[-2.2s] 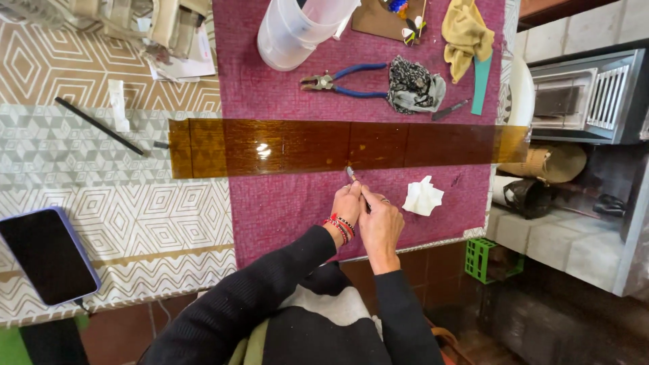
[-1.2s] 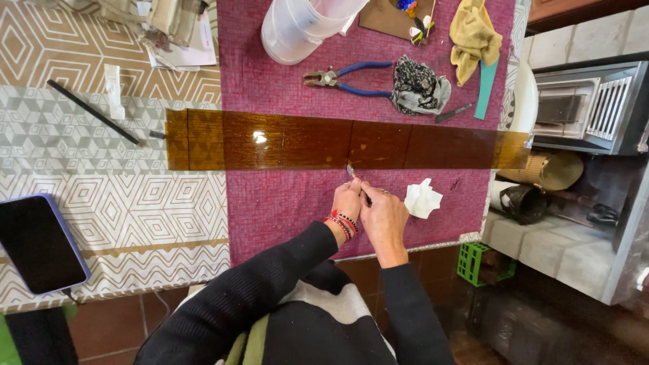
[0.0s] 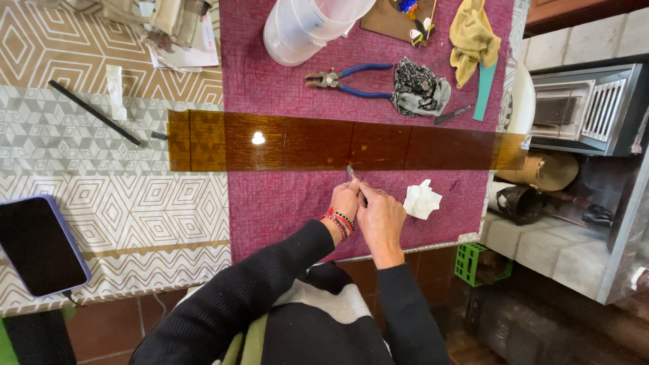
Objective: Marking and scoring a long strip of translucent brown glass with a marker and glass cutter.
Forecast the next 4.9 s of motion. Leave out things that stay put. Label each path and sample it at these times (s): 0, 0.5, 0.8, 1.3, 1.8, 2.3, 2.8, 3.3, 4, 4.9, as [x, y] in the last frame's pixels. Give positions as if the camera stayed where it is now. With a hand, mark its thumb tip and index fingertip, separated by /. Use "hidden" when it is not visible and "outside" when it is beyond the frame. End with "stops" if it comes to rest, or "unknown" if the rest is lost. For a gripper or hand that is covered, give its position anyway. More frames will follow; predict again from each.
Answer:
pen-style glass cutter: [357, 185] [355, 182] [356, 182] [357, 179] [357, 174] [358, 169] [357, 166] [356, 160] [359, 153] [374, 145]
left hand: [356, 179]/[366, 186] [356, 176]/[363, 187] [356, 175]/[363, 185] [356, 173]/[362, 181] [356, 169]/[363, 177] [357, 164]/[364, 173] [356, 160]/[363, 169] [356, 154]/[363, 162] [358, 146]/[365, 155] [369, 143]/[372, 153]
right hand: [360, 192]/[362, 184] [357, 187]/[358, 181] [358, 187]/[358, 181] [358, 184]/[358, 177] [358, 178]/[359, 176] [357, 173]/[358, 170] [355, 168]/[356, 164] [358, 163]/[358, 161] [359, 155]/[359, 150] [378, 158]/[380, 150]

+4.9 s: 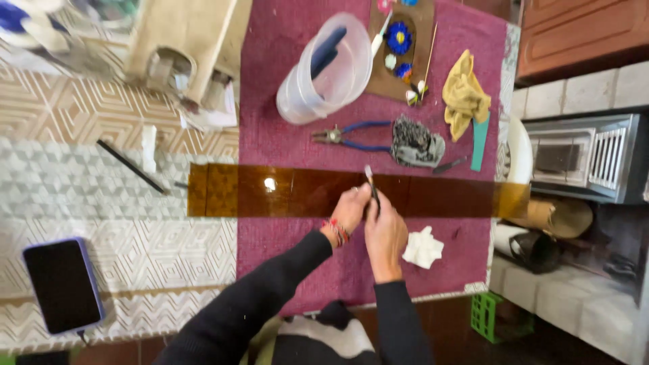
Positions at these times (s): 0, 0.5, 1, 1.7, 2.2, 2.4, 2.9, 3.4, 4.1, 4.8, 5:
long translucent brown glass strip: [357, 187] [359, 204] [354, 196] [332, 202] [296, 196] stops
pen-style glass cutter: [373, 190] hidden hidden [391, 252] [376, 255] [378, 249] [360, 246] [359, 244] [359, 239] stops
thin black marker: [132, 167] [132, 167] [132, 167] [122, 170] [92, 157] [103, 152] stops
left hand: [368, 188]/[371, 196] [337, 236]/[358, 178] [336, 222]/[359, 173] [307, 234]/[323, 177] [273, 236]/[296, 176] [311, 246]/[321, 202] [355, 237]/[362, 244] [356, 236]/[363, 242] [356, 232]/[365, 238] stops

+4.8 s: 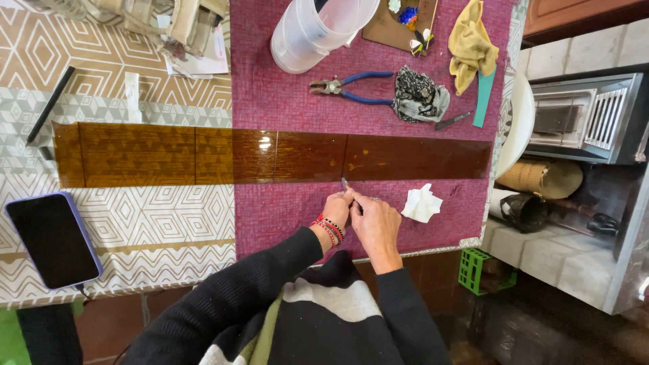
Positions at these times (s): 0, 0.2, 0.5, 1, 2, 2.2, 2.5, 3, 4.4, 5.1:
pen-style glass cutter: [352, 196] [352, 194] [352, 194] [351, 192] [352, 189] [353, 190] [353, 188] [354, 185] [353, 179] [353, 174]
left hand: [349, 189]/[358, 198] [350, 188]/[359, 195] [350, 187]/[359, 195] [350, 186]/[359, 193] [351, 183]/[360, 193] [352, 182]/[360, 190] [352, 181]/[361, 191] [352, 178]/[361, 187] [352, 173]/[360, 182] [353, 169]/[361, 179]
right hand: [354, 201]/[353, 194] [354, 200]/[353, 193] [353, 200]/[352, 192] [353, 198]/[352, 191] [353, 195]/[353, 188] [354, 193]/[354, 188] [353, 193]/[352, 186] [353, 188]/[352, 183] [351, 183]/[351, 177] [352, 178]/[352, 172]

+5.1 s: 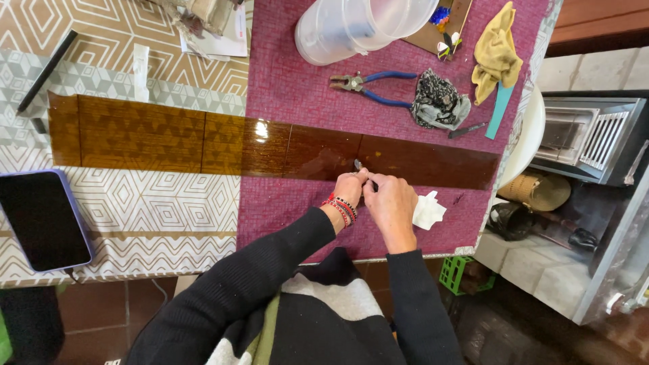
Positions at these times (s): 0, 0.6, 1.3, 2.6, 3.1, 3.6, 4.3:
long translucent brown glass strip: [288, 152] [288, 152] [288, 152] [288, 152] [288, 152] [288, 152] [301, 157]
pen-style glass cutter: [366, 175] [368, 168] [369, 159] [372, 150] [371, 147] [411, 197] [379, 231]
left hand: [364, 169]/[371, 179] [364, 162]/[371, 172] [367, 153]/[374, 163] [368, 143]/[376, 154] [367, 138]/[376, 147] [362, 190]/[359, 156] [332, 193]/[359, 141]
right hand: [368, 181]/[368, 175] [369, 174]/[369, 167] [372, 165]/[371, 158] [374, 154]/[373, 149] [374, 150]/[375, 145] [410, 209]/[416, 199] [381, 243]/[386, 234]

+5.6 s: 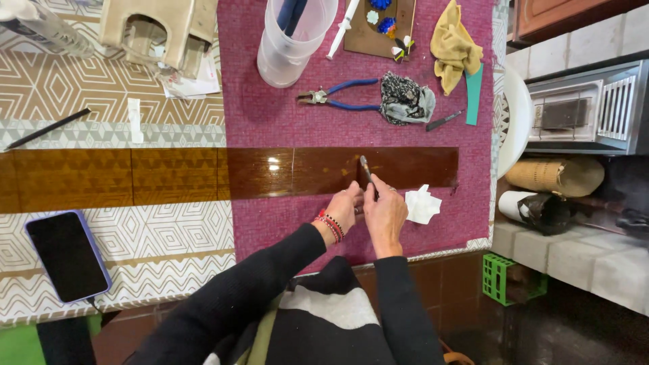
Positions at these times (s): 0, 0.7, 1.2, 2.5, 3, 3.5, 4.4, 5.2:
pen-style glass cutter: [369, 176] [359, 165] [358, 166] [358, 163] [357, 164] [357, 164] [358, 170] [356, 176]
left hand: [357, 184]/[368, 192] [358, 160]/[364, 161] [358, 158]/[363, 160] [359, 156]/[361, 161] [359, 157]/[361, 162] [358, 158]/[361, 163] [358, 165]/[361, 168] [357, 170]/[360, 173]
right hand: [369, 185]/[372, 175] [359, 173]/[360, 163] [359, 171]/[359, 165] [358, 165]/[359, 165] [358, 164]/[358, 164] [359, 167]/[358, 167] [360, 174]/[358, 174] [359, 180]/[358, 179]

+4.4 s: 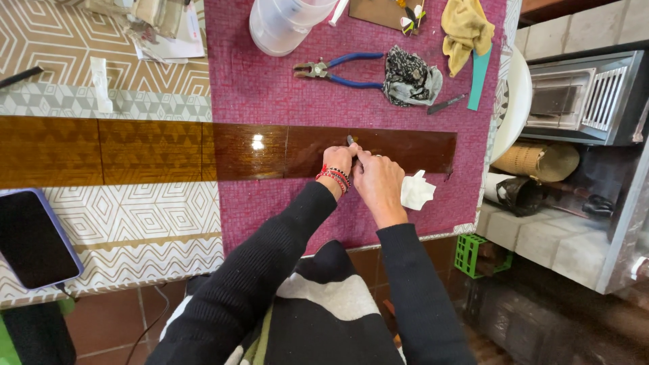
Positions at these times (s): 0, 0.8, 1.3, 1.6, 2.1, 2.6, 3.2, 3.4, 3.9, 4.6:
pen-style glass cutter: [356, 152] [353, 159] [353, 166] [352, 171] [353, 180] [350, 189] [351, 201] [357, 210] [445, 230] [461, 214]
crumpled white tissue: [417, 191] [417, 191] [417, 191] [417, 191] [417, 191] [417, 191] [417, 191] [417, 191] [422, 190] [425, 212]
left hand: [355, 145]/[357, 148] [353, 151]/[357, 154] [353, 157]/[356, 160] [353, 160]/[357, 165] [353, 171]/[358, 176] [350, 177]/[354, 180] [350, 184]/[352, 190] [356, 193]/[360, 198] [414, 209]/[423, 189] [430, 222]/[440, 208]
right hand: [360, 158]/[358, 157] [359, 164]/[357, 163] [357, 171]/[357, 171] [356, 179]/[356, 175] [358, 190]/[357, 186] [356, 199]/[354, 191] [359, 209]/[357, 200] [364, 219]/[365, 210] [444, 248]/[447, 238] [461, 227]/[463, 216]

